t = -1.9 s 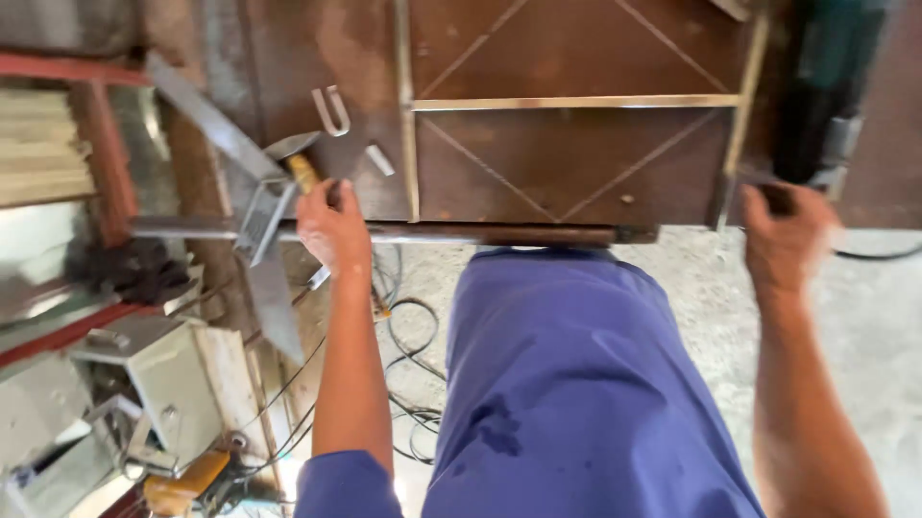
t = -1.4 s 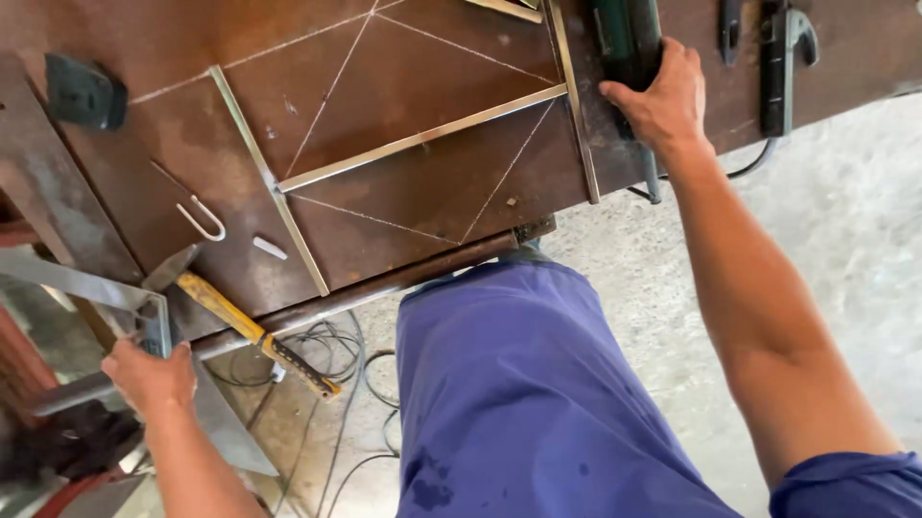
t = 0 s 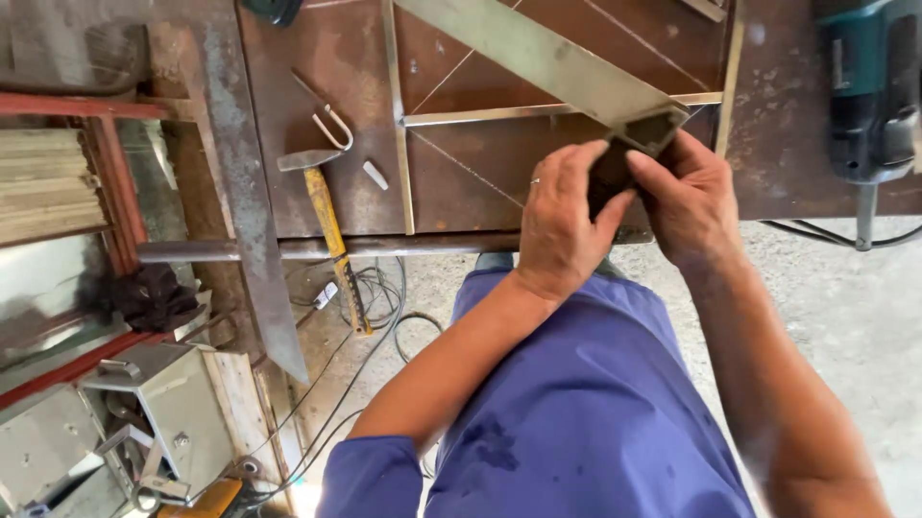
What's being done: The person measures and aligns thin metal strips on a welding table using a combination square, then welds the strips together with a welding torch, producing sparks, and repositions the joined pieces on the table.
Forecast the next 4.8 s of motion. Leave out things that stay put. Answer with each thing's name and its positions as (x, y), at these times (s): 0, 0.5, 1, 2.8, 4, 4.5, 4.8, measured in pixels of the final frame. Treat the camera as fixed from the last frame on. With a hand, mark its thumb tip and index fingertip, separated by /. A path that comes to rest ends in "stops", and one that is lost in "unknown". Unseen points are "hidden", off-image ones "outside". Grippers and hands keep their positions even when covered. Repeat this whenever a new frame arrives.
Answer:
steel try square with dark handle: (576, 79) (612, 153) (641, 134) (741, 120) (723, 142) (734, 139) (740, 134)
straight thin metal strip: (730, 86) (730, 86) (734, 99) (820, 99) (790, 110) (797, 112) (799, 110)
left hand: (628, 197)/(595, 149) (653, 204)/(633, 190) (668, 180)/(648, 179) (661, 130)/(788, 50) unknown
right hand: (622, 166)/(627, 143) (707, 186)/(724, 176) (697, 182)/(706, 172) (706, 205)/(784, 191) (700, 189)/(761, 180) (707, 184)/(760, 184) (707, 180)/(755, 184)

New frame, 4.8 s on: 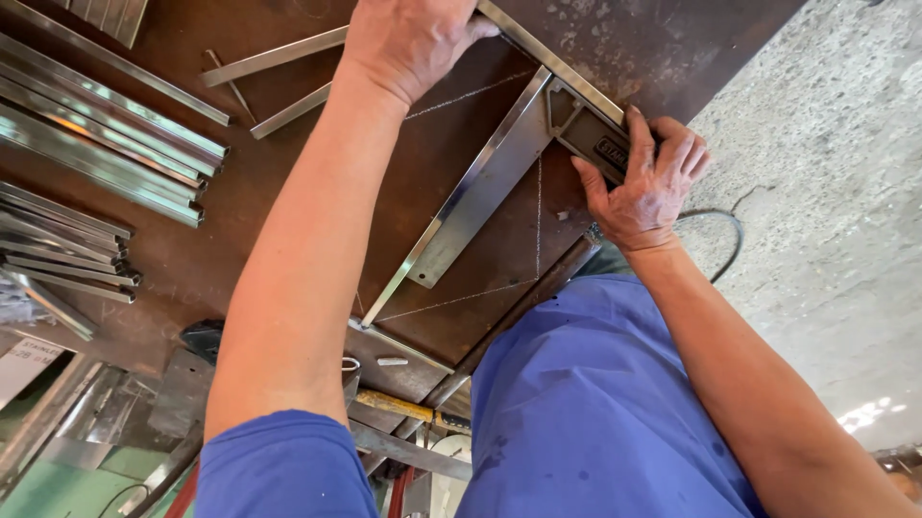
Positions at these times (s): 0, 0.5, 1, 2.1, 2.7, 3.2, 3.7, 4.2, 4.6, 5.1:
steel try square with dark handle: (511, 158) (531, 132) (500, 167) (493, 156) (483, 149) (496, 154) (488, 169) stops
black welding electrode holder with rod: outside outside outside outside outside (751, 369) (627, 332) (621, 322) (614, 317) (622, 322)
straight thin metal strip: (552, 62) (554, 52) (553, 59) (540, 43) (521, 23) (538, 45) (530, 67) stops
right hand: (563, 163)/(629, 105) (564, 165)/(636, 106) (592, 150)/(633, 115) (601, 196)/(656, 169) outside (764, 425)/(798, 372) (673, 396)/(702, 336) (669, 392)/(698, 336) (663, 387)/(690, 331) (667, 391)/(697, 339)

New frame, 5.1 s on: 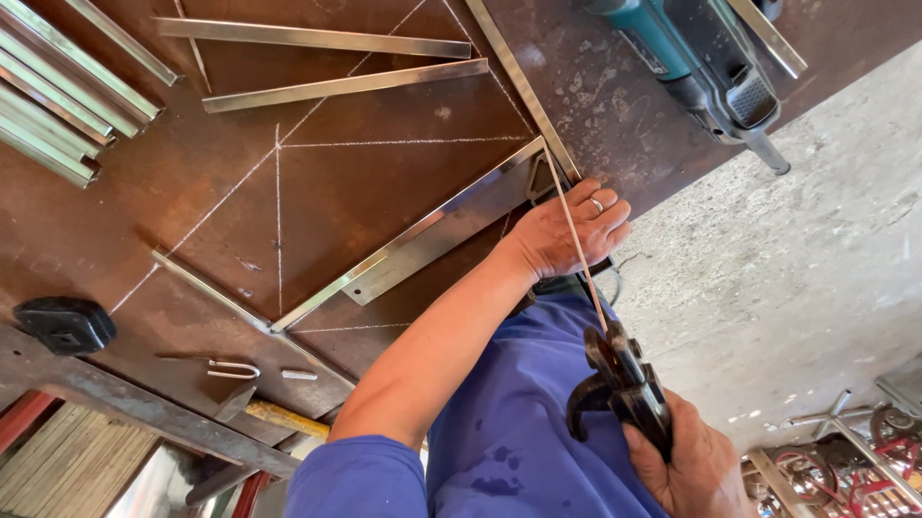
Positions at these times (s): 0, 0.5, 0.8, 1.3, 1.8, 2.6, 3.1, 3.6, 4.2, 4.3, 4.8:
black welding electrode holder with rod: (635, 391) (638, 393) (637, 391) (634, 387) (632, 388) (637, 373) (644, 350) (629, 345) (624, 342) stops
right hand: (633, 438)/(658, 392) (635, 443)/(658, 396) (636, 443)/(657, 395) (633, 438)/(657, 391) (635, 441)/(658, 392) (641, 430)/(663, 387) (646, 408)/(676, 369) (632, 396)/(665, 354) (625, 387)/(654, 346) (624, 389)/(652, 347) (623, 391)/(645, 348)

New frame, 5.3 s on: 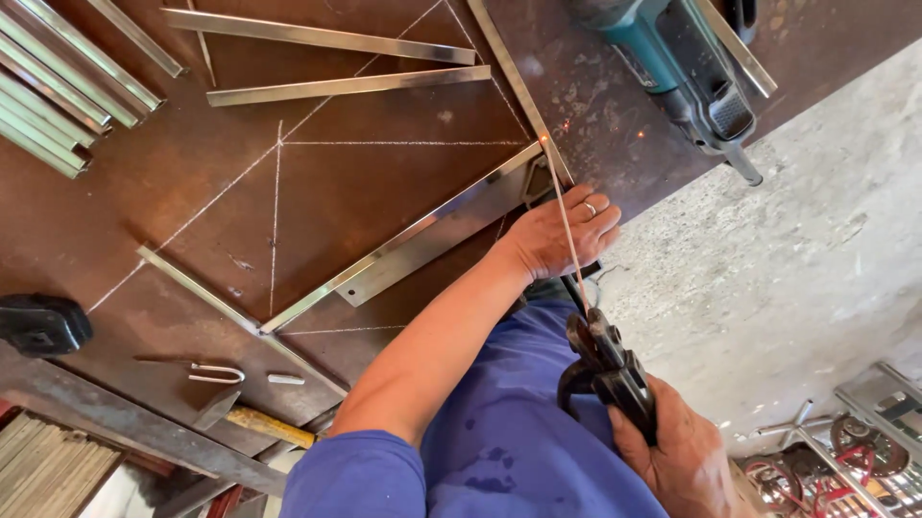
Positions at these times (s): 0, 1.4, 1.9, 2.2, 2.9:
black welding electrode holder with rod: (617, 377) (629, 376) (622, 342) (620, 373) (613, 371)
right hand: (618, 418)/(634, 376) (625, 421)/(652, 377) (620, 389)/(648, 355) (621, 418)/(642, 374) (613, 413)/(633, 373)

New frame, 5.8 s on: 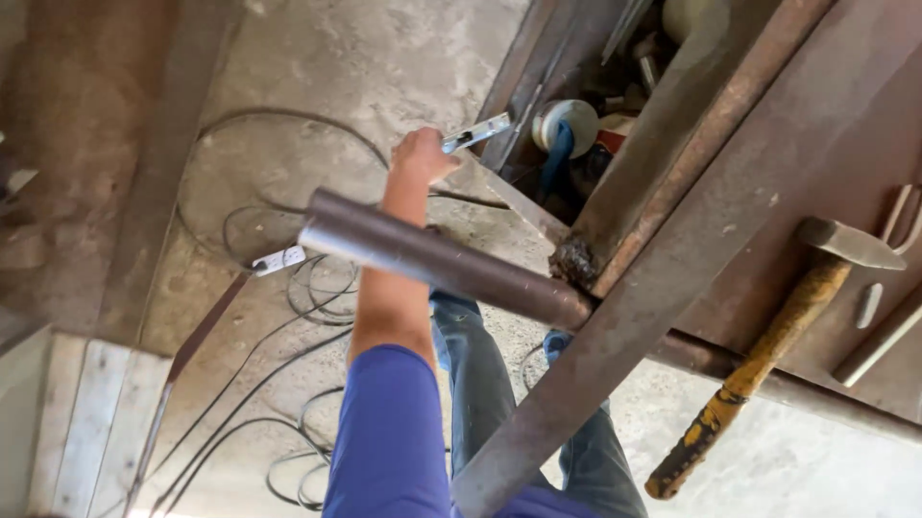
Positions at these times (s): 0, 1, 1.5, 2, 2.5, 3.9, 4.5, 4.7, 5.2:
silver ground clamp: (468, 137) (291, 272) outside outside outside outside outside outside outside
T-shaped piece of joined metal strips: (882, 338) (882, 338) (882, 338) (882, 338) outside outside outside (892, 370) (865, 394)
left hand: (457, 163)/(442, 152) (333, 309)/(298, 294) outside outside outside outside outside outside outside/(606, 507)

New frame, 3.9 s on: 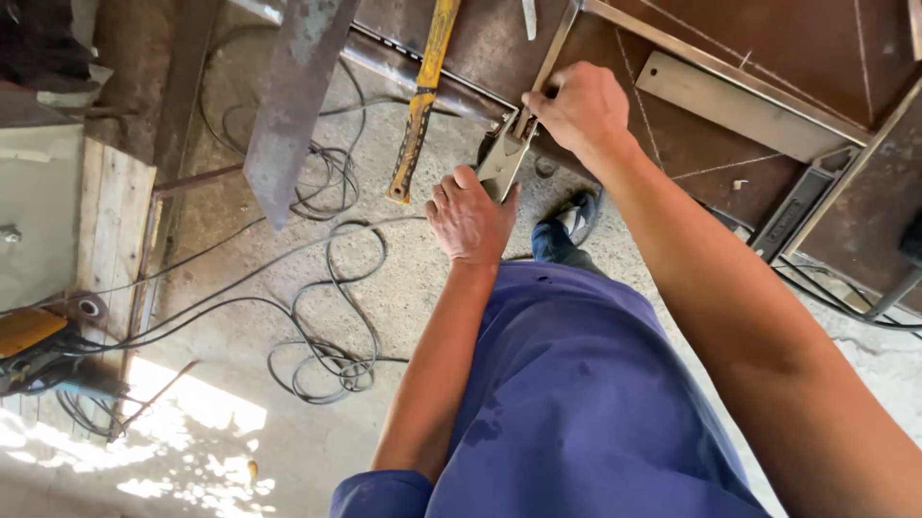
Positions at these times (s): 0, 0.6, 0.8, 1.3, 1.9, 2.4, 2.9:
steel try square with dark handle: (778, 129) (778, 129) (778, 129) (723, 167) (699, 169) (709, 166) (705, 164)
silver ground clamp: (504, 158) (485, 183) (482, 181) (490, 187) (518, 173) stops
T-shaped piece of joined metal strips: (699, 58) (660, 80) (649, 87) (634, 110) (667, 105) stops
straight thin metal strip: (876, 144) (876, 144) (876, 144) (874, 170) (828, 171) (823, 171) (808, 166)
left hand: (515, 187)/(468, 182) (499, 202)/(453, 193) (489, 198)/(442, 189) (484, 198)/(446, 192) (502, 211)/(469, 211) (758, 229)/(763, 145) (760, 215)/(747, 144)
right hand: (535, 102)/(560, 93) (831, 206)/(833, 223) (795, 215)/(798, 229) (755, 226)/(804, 229) (726, 214)/(773, 226) (754, 222)/(790, 220) outside

